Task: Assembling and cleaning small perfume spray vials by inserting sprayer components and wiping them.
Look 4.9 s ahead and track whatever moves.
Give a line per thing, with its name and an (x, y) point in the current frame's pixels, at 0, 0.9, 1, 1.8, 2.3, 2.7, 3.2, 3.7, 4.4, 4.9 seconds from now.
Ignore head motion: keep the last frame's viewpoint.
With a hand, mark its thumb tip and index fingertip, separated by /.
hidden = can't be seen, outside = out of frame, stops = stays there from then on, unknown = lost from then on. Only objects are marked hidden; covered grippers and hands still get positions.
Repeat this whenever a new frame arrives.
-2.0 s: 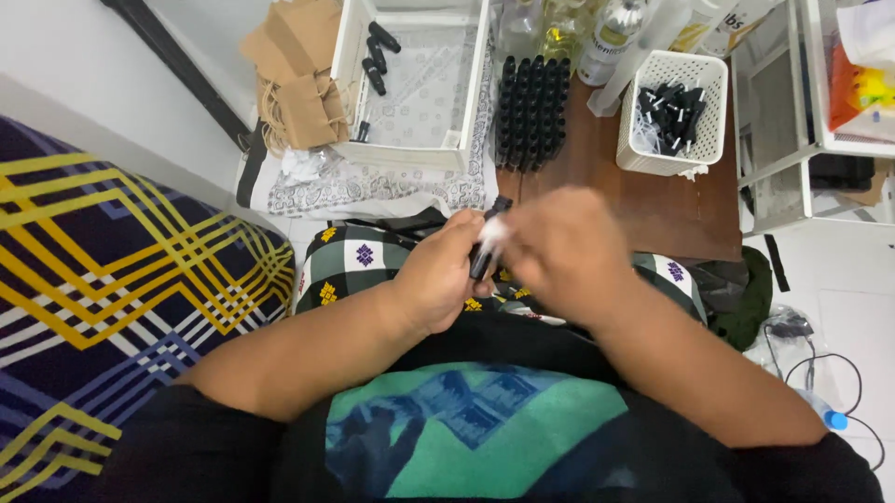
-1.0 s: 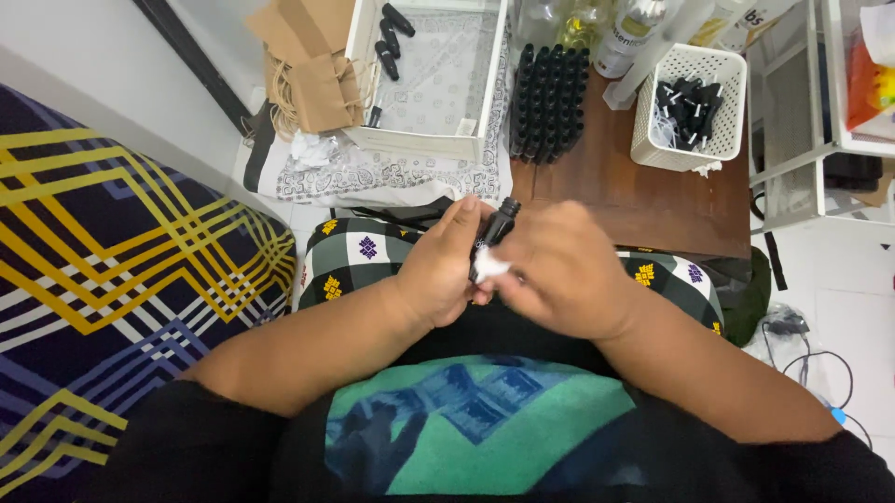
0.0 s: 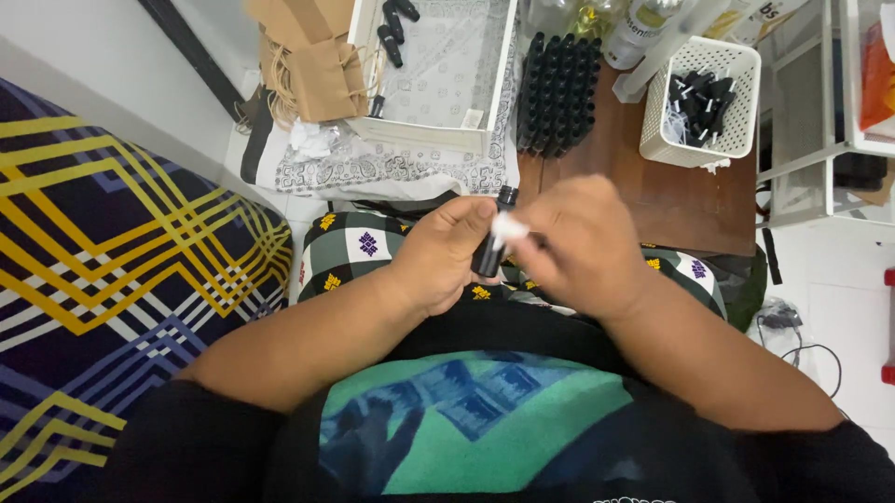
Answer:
small white wipe: (509, 228) (514, 219) (509, 232) (509, 224) (541, 210) (542, 220) (597, 184) (582, 174) (589, 177) (605, 173)
black perfume vial: (495, 235) (495, 232) (495, 237) (491, 233) (485, 220) (521, 191) (595, 161) (582, 150) stops
left hand: (488, 199)/(503, 216) (486, 195)/(499, 211) (489, 199)/(504, 212) (480, 196)/(497, 207) (472, 181)/(490, 199) (504, 194)/(508, 184) (444, 180)/(452, 183) (404, 169)/(428, 174) (408, 154)/(416, 173) (394, 69)/(405, 54)
right hand: (504, 238)/(506, 218) (516, 230)/(515, 208) (507, 241)/(508, 221) (503, 237)/(509, 216) (537, 214)/(544, 202) (510, 227)/(519, 212) (576, 177)/(590, 170) (563, 169)/(578, 173) (571, 173)/(584, 173) (603, 171)/(602, 180)

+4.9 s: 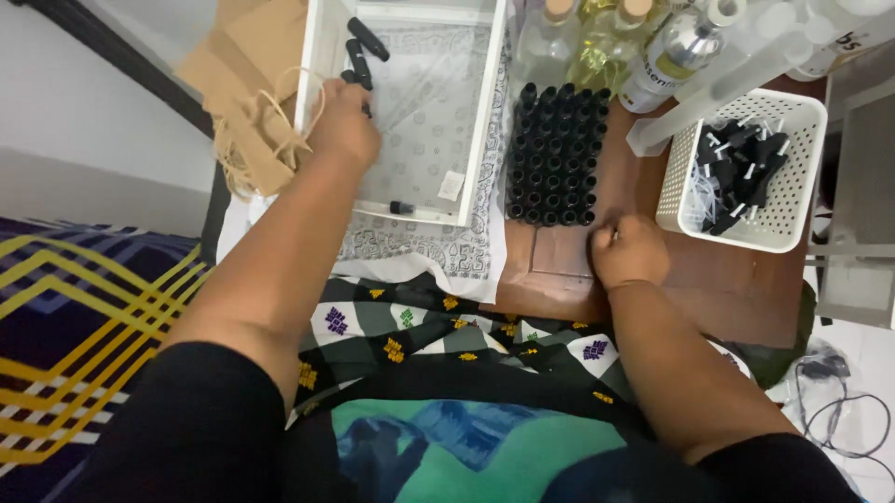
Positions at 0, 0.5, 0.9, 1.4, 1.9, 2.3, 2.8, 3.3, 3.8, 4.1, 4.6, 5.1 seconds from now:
small white wipe: (614, 235) (613, 238) (619, 228) (663, 245) (501, 492) (521, 473) (514, 488) (502, 498) outside (487, 500) outside outside
black perfume vial: (355, 87) (369, 117) (382, 145) (431, 298) (515, 357) (503, 383) (490, 407) (486, 412) (484, 399) stops
left hand: (357, 131)/(371, 109) (357, 113)/(364, 90) (365, 127)/(382, 123) (405, 358)/(439, 292) (491, 392)/(521, 356) (482, 413)/(514, 370) (468, 434)/(508, 402) (458, 430)/(495, 420) (460, 413)/(492, 416) (463, 416)/(490, 400) (466, 421)/(490, 389) (458, 407)/(481, 399)
right hand: (611, 234)/(610, 241) (606, 235)/(617, 237) (608, 232)/(618, 224) (657, 253)/(665, 236) outside/(514, 483) (519, 485)/(521, 469) outside/(512, 476) outside/(503, 490) outside outside/(494, 492) outside/(485, 498) outside

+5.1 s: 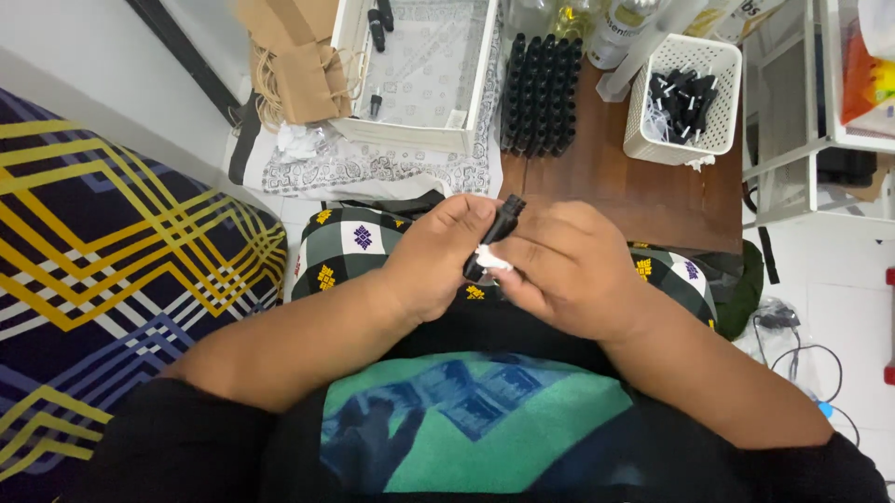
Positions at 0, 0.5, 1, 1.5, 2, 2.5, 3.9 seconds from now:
small white wipe: (491, 260) (504, 243) (524, 218) (502, 246) (488, 267) (508, 234) (539, 220)
black perfume vial: (495, 238) (487, 229) (492, 233) (491, 233) (486, 243) (482, 242) (489, 211)
left hand: (483, 202)/(498, 213) (479, 200)/(490, 198) (478, 197)/(502, 210) (482, 201)/(496, 210) (467, 197)/(492, 215) (472, 198)/(487, 215) (481, 190)/(493, 189)
right hand: (495, 265)/(494, 245) (504, 251)/(508, 231) (518, 228)/(520, 212) (502, 252)/(519, 249) (488, 273)/(492, 260) (506, 242)/(509, 221) (536, 229)/(534, 210)

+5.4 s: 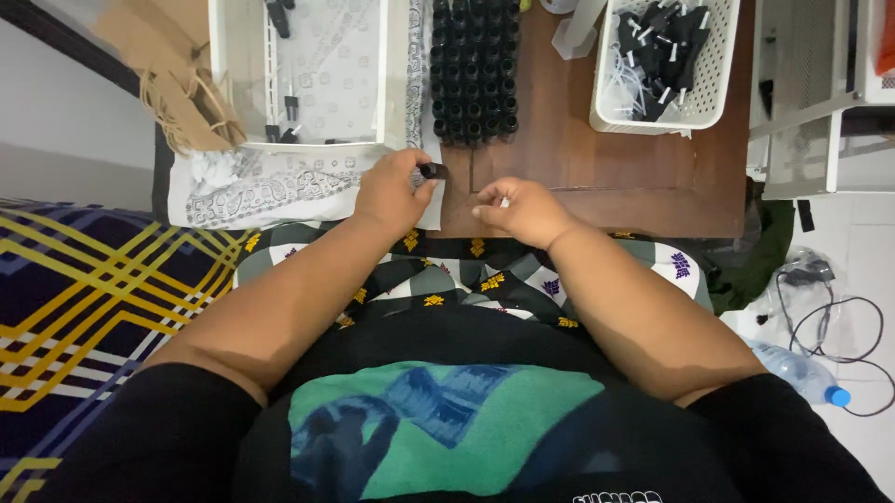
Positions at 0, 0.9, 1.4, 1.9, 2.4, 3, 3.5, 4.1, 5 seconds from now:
small white wipe: (505, 203) (501, 211) (501, 213) (498, 215) (516, 192) (530, 171) (534, 179) (535, 167) (404, 307)
black perfume vial: (432, 170) (435, 150) (437, 149) (439, 148) stops
black perfume vial: (278, 18) (278, 18) (278, 18) (278, 18) (278, 18) (278, 18) outside (260, 27) (422, 244)
left hand: (434, 183)/(426, 161) (441, 163)/(428, 145) (444, 163)/(428, 146) (447, 161)/(427, 143) (427, 182)/(419, 167) (294, 55)/(277, 51) (294, 40)/(289, 31) (263, 52)/(282, 60) (400, 256)/(428, 246)
right hand: (476, 213)/(481, 201) (476, 219)/(475, 213) (474, 221)/(475, 217) (475, 221)/(475, 218) (496, 199)/(504, 193) (526, 175)/(522, 167) (525, 179)/(528, 175) (526, 168)/(527, 164) (415, 324)/(406, 299)

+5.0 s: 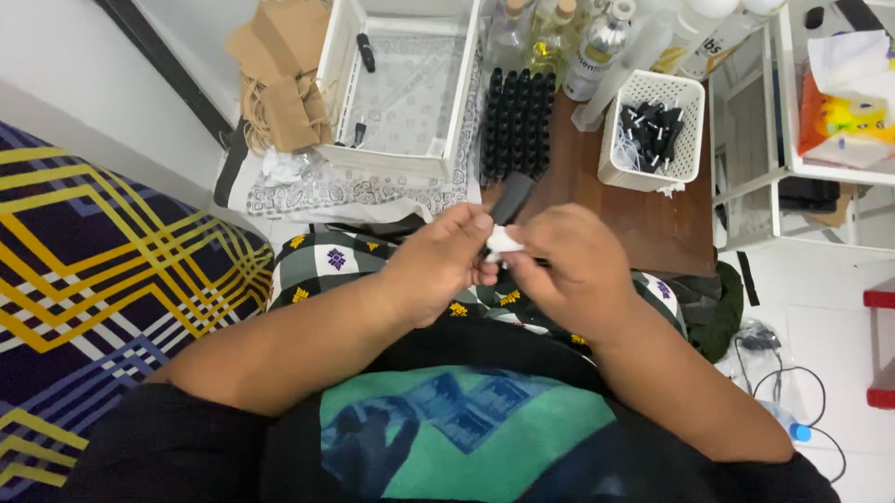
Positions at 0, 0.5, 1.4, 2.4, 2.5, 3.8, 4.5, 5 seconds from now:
small white wipe: (502, 242) (522, 217) (498, 236) (477, 255) (494, 230) (493, 227) (485, 241) (503, 219)
black perfume vial: (509, 207) (501, 247) (477, 258) (481, 233) (478, 238) (474, 248) stops
left hand: (486, 219)/(501, 221) (486, 251)/(493, 255) (465, 254)/(493, 248) (461, 223)/(483, 228) (462, 226)/(485, 230) (462, 230)/(489, 248) (458, 229)/(481, 259) (462, 234)/(488, 253)
right hand: (509, 256)/(505, 234) (521, 224)/(521, 210) (501, 247)/(499, 228) (486, 257)/(485, 241) (499, 237)/(496, 220) (497, 234)/(496, 219) (488, 250)/(485, 232) (501, 225)/(503, 211)

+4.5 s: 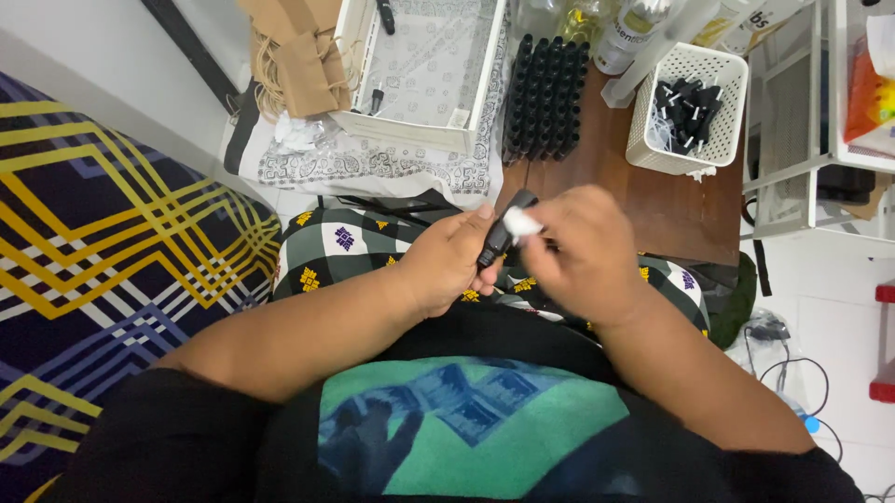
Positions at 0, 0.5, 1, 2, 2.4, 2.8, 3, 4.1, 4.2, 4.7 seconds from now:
small white wipe: (522, 222) (541, 199) (509, 240) (493, 250) (521, 212) (568, 195) (562, 205) (553, 208) (551, 206) (545, 197)
black perfume vial: (505, 231) (506, 231) (503, 231) (500, 226) (495, 233) (499, 227) (490, 216) (542, 193) (540, 191) (540, 178)
left hand: (489, 207)/(511, 241) (494, 213)/(519, 234) (490, 216)/(515, 216) (488, 211)/(504, 223) (491, 211)/(508, 214) (488, 205)/(504, 201) (478, 200)/(499, 202) (414, 179)/(427, 189) (416, 183)/(430, 193) (422, 183)/(436, 191)
right hand: (525, 231)/(522, 212) (539, 205)/(542, 191) (512, 247)/(513, 235) (502, 254)/(495, 238) (526, 221)/(524, 205) (566, 200)/(567, 192) (558, 206)/(577, 198) (527, 201)/(540, 193) (525, 199)/(541, 191) (525, 188)/(540, 186)

